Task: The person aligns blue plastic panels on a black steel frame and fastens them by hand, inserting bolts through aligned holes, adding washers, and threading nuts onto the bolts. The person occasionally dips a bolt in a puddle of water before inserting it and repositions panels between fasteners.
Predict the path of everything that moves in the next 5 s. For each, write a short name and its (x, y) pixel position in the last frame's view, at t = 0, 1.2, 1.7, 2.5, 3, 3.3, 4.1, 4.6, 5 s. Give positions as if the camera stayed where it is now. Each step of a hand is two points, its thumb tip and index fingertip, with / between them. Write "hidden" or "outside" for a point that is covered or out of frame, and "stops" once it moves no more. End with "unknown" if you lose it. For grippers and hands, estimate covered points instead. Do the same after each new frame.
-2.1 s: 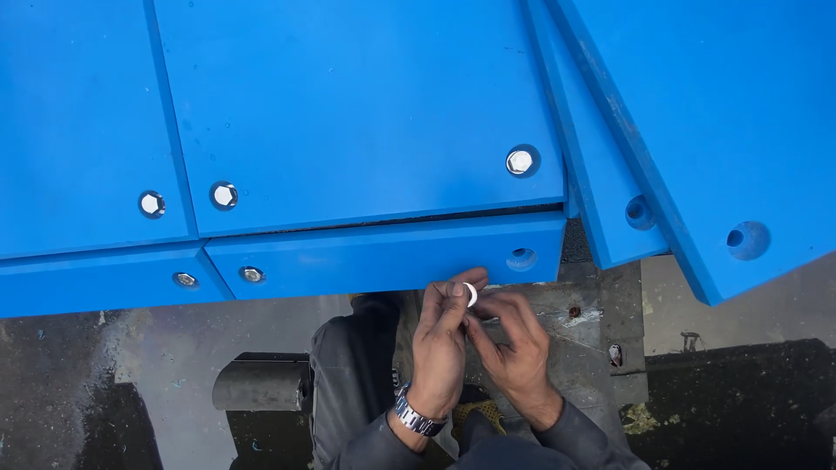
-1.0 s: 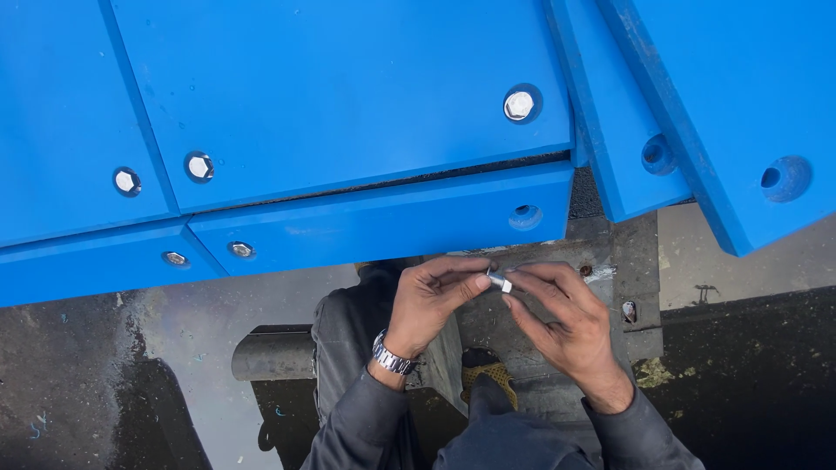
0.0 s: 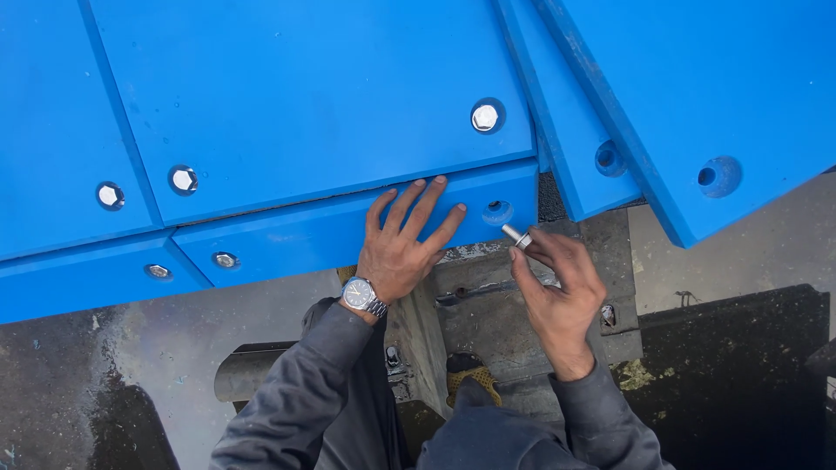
steel hex bolt: (516, 236) (497, 211) (495, 213) (485, 211) (497, 207) (495, 212) (495, 209) (488, 206) (500, 213)
steel washer: (522, 242) (493, 207) (494, 209) (487, 208) hidden hidden hidden hidden hidden
long blue bevelled edge panel: (358, 227) (356, 226) (354, 228) (354, 226) (355, 224) (352, 229) (352, 229) (356, 225) (378, 228)
left hand: (447, 253)/(463, 212) (444, 257)/(464, 206) (445, 256)/(462, 207) (442, 236)/(460, 207) (443, 241)/(460, 207) (446, 244)/(459, 207) (444, 246)/(460, 211) (411, 240)/(435, 212) (259, 286)/(212, 257)
right hand: (514, 256)/(531, 231) (490, 226)/(501, 203) (481, 222)/(502, 216) (481, 231)/(489, 206) (487, 203)/(510, 222) (489, 219)/(507, 229) (490, 212)/(510, 227) (477, 219)/(506, 215) (489, 225)/(516, 234)

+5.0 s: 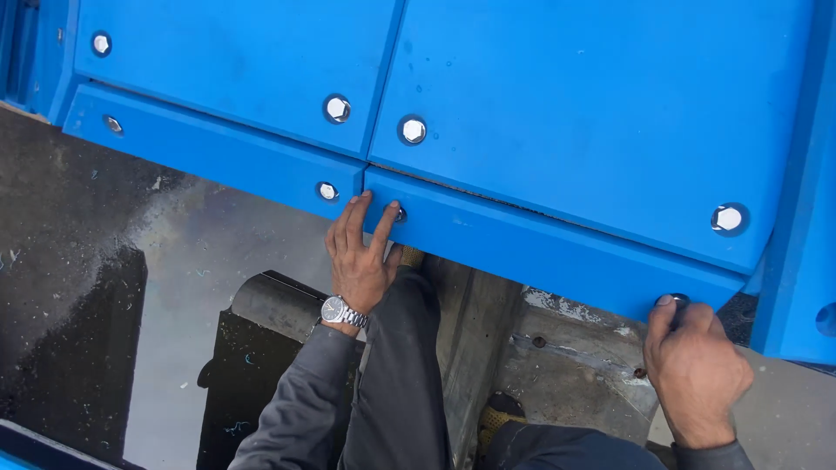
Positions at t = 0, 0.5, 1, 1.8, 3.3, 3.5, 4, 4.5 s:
long blue bevelled edge panel: (546, 253) (546, 250) (510, 243) (515, 239) (524, 245) (546, 252) (597, 262) (538, 246)
left hand: (402, 246)/(395, 204) (376, 243)/(372, 188) (472, 265)/(488, 212) (619, 313)/(681, 262) (630, 321)/(695, 280) (649, 307)/(691, 272) (662, 321)/(702, 283) (640, 314)/(689, 271)
right hand: (655, 307)/(681, 329) (670, 314)/(691, 337) (661, 303)/(691, 313) (663, 305)/(695, 306) (697, 331)/(722, 328) (709, 334)/(739, 328) (686, 317)/(702, 315) (707, 352)/(729, 329)

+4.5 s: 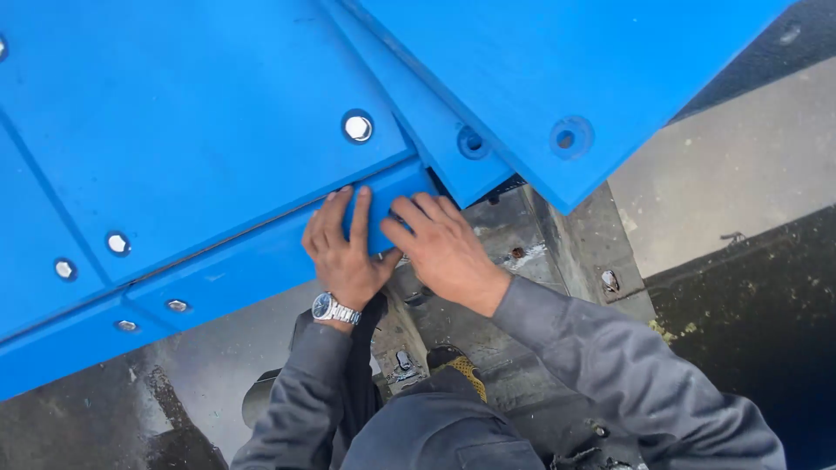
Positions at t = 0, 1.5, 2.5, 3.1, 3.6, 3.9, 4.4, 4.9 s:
steel hex bolt: hidden (407, 218) (528, 21) (528, 21) (528, 21) (528, 21) hidden hidden
steel washer: hidden (377, 216) (485, 14) outside outside outside hidden hidden
long blue bevelled edge panel: (281, 253) (293, 249) (375, 211) (375, 211) (375, 211) (375, 211) hidden hidden
left hand: (397, 241)/(366, 193) (391, 251)/(387, 224) (477, 5)/outside (541, 62)/outside (567, 67)/outside (540, 39)/outside outside outside
right hand: (411, 249)/(390, 227) (392, 244)/(397, 228) (540, 91)/(584, 44) (585, 423)/(604, 419) (657, 450)/(655, 448) (649, 425)/(630, 431) (647, 423)/(640, 439) (634, 436)/(626, 441)

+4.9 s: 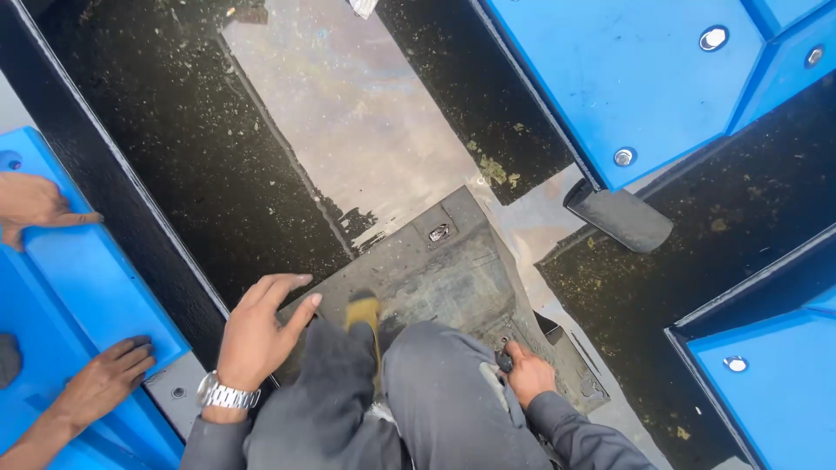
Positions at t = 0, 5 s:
left hand: (317, 299)/(305, 280) (373, 273)/(371, 264)

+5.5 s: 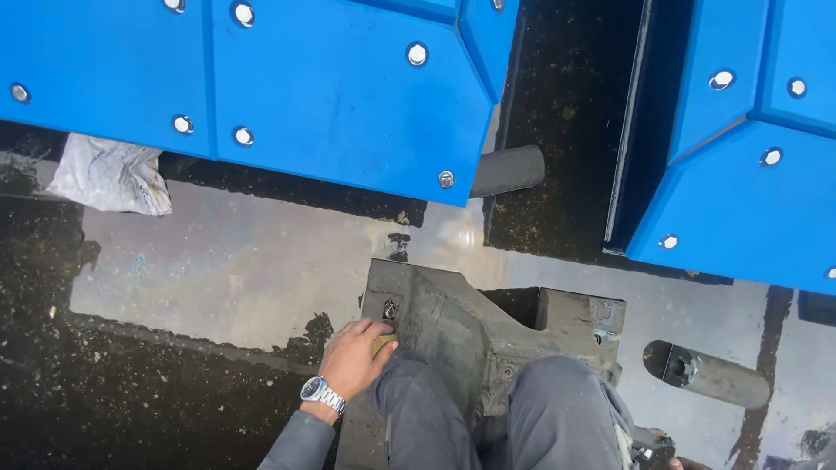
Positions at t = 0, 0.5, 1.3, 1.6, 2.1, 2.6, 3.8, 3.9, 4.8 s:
left hand: (394, 345)/(387, 332) (466, 369)/(458, 357) outside outside outside outside outside outside outside
right hand: (691, 442)/(700, 444) outside outside outside outside outside outside outside outside

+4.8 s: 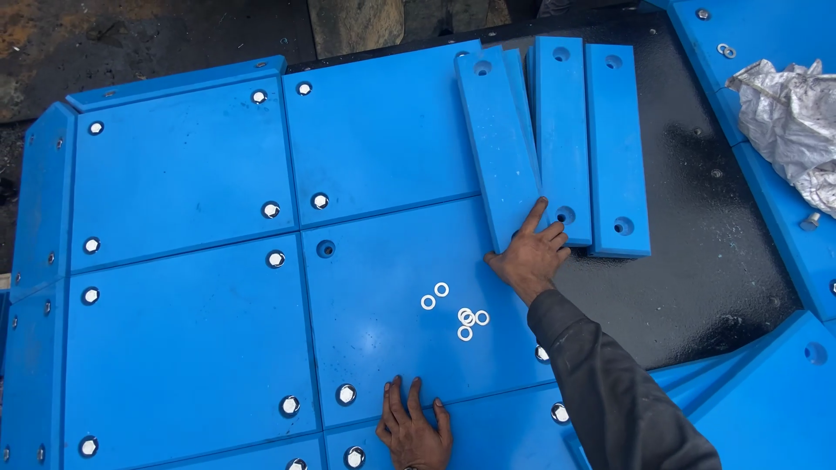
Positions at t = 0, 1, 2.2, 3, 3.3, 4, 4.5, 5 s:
pair of narrow blue plastic strips: (502, 148) (387, 151) stops
narrow blue plastic strip: (563, 137) (563, 137) (438, 121) (435, 142) stops
narrow blue plastic strip: (533, 104) (533, 104) (533, 104) (557, 138) (501, 124) (436, 137) stops
pair of narrow blue plastic strips: (618, 149) (618, 149) (618, 149) (618, 149) (618, 149) (615, 151) (604, 150) (509, 152)
right hand: (485, 259)/(551, 202) (519, 204)/(570, 189) (456, 196)/(482, 172) (539, 218)/(597, 199) (490, 203)/(537, 189) (602, 241)/(674, 197) (596, 229)/(619, 218) (522, 260)/(574, 204)

